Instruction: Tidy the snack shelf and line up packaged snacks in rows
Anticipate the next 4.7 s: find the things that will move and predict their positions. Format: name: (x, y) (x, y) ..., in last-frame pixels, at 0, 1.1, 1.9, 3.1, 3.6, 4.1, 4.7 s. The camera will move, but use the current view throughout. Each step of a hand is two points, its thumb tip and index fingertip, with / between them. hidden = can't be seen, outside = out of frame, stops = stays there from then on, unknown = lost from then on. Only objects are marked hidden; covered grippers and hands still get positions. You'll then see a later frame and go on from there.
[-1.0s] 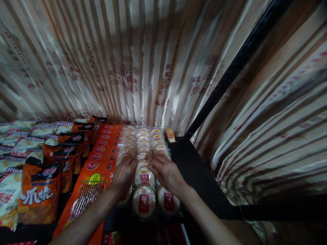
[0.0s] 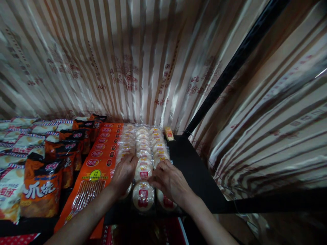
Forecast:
left hand: (134, 163)/(139, 162) (149, 184)/(153, 184) (151, 190)/(156, 187) (151, 126)/(153, 127) stops
right hand: (151, 182)/(154, 180) (156, 174)/(156, 177) (169, 157)/(165, 154) (163, 133)/(162, 129) (164, 130)/(159, 130) unknown

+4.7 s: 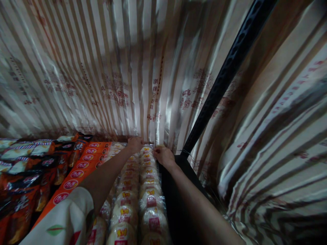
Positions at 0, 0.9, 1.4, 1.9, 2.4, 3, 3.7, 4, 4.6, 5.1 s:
left hand: (142, 145)/(143, 145) (143, 146)/(143, 146) (141, 148)/(142, 149) (141, 147)/(142, 149) (141, 147)/(142, 149) (141, 148)/(142, 149) (141, 147)/(143, 146) (143, 148)/(144, 147) (143, 157)/(143, 156) (143, 157)/(142, 155)
right hand: (154, 152)/(154, 152) (154, 151)/(154, 153) (155, 151)/(154, 153) (154, 154)/(156, 158) stops

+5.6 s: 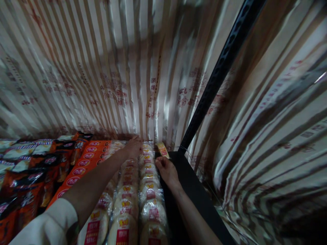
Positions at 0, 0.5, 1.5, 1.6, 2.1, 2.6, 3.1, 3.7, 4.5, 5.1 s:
left hand: (142, 153)/(141, 153) (142, 152)/(141, 153) (141, 152)/(143, 152) (142, 153)/(144, 155) (143, 168)/(146, 167) (142, 169)/(146, 169) (143, 168)/(146, 169) (142, 171)/(144, 169) (142, 168)/(145, 168) (141, 167)/(143, 168)
right hand: (157, 160)/(157, 162) (153, 163)/(156, 163) (153, 161)/(154, 165) (153, 161)/(154, 165) (153, 161)/(153, 165) (153, 161)/(153, 164) (155, 160)/(156, 162) (156, 170)/(159, 173) (154, 170)/(156, 174) (154, 168)/(155, 173)

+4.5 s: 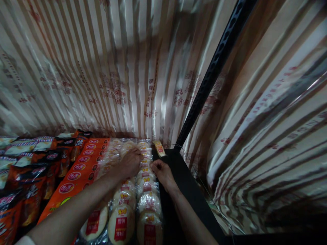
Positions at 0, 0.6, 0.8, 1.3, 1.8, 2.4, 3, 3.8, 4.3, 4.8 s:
left hand: (140, 164)/(143, 164) (139, 163)/(140, 164) (139, 162)/(141, 163) (139, 163)/(141, 163) (138, 162)/(141, 163) (139, 162)/(141, 163) (139, 162)/(140, 162) (141, 162)/(141, 162) (148, 207)/(149, 189) (150, 210)/(148, 189)
right hand: (151, 165)/(152, 169) (151, 164)/(152, 168) (150, 164)/(152, 168) (152, 164)/(154, 168) (151, 169)/(155, 175) (151, 173)/(153, 176) (151, 171)/(153, 174) stops

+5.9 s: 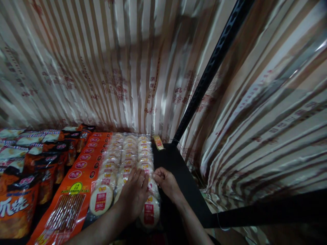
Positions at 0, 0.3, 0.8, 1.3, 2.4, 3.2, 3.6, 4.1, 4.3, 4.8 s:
left hand: (150, 190)/(150, 175) (151, 209)/(151, 189) (152, 216)/(150, 193) (150, 215)/(150, 192) (152, 219)/(153, 200) (152, 223)/(154, 205) (152, 221)/(154, 204) (151, 219)/(153, 204) (151, 221)/(151, 200) (146, 216)/(144, 190)
right hand: (153, 174)/(156, 178) (154, 173)/(156, 177) (155, 173)/(157, 177) (157, 179)/(162, 189) (158, 189)/(161, 192) (160, 176)/(160, 177) (163, 171)/(159, 163) (157, 172)/(156, 164) (160, 168)/(158, 162) (154, 169)/(155, 160)

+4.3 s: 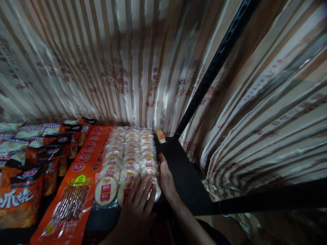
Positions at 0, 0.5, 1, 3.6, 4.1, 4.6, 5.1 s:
left hand: (156, 210)/(156, 190) (151, 206)/(148, 181) (120, 155)/(118, 141) (118, 140)/(118, 133) (142, 210)/(143, 184) (145, 218)/(145, 192) (134, 210)/(133, 189)
right hand: (164, 161)/(161, 154) (158, 161)/(157, 153) (161, 152)/(160, 146) (158, 135)/(153, 133) (168, 165)/(164, 156) (164, 167)/(161, 157) (160, 168)/(159, 159)

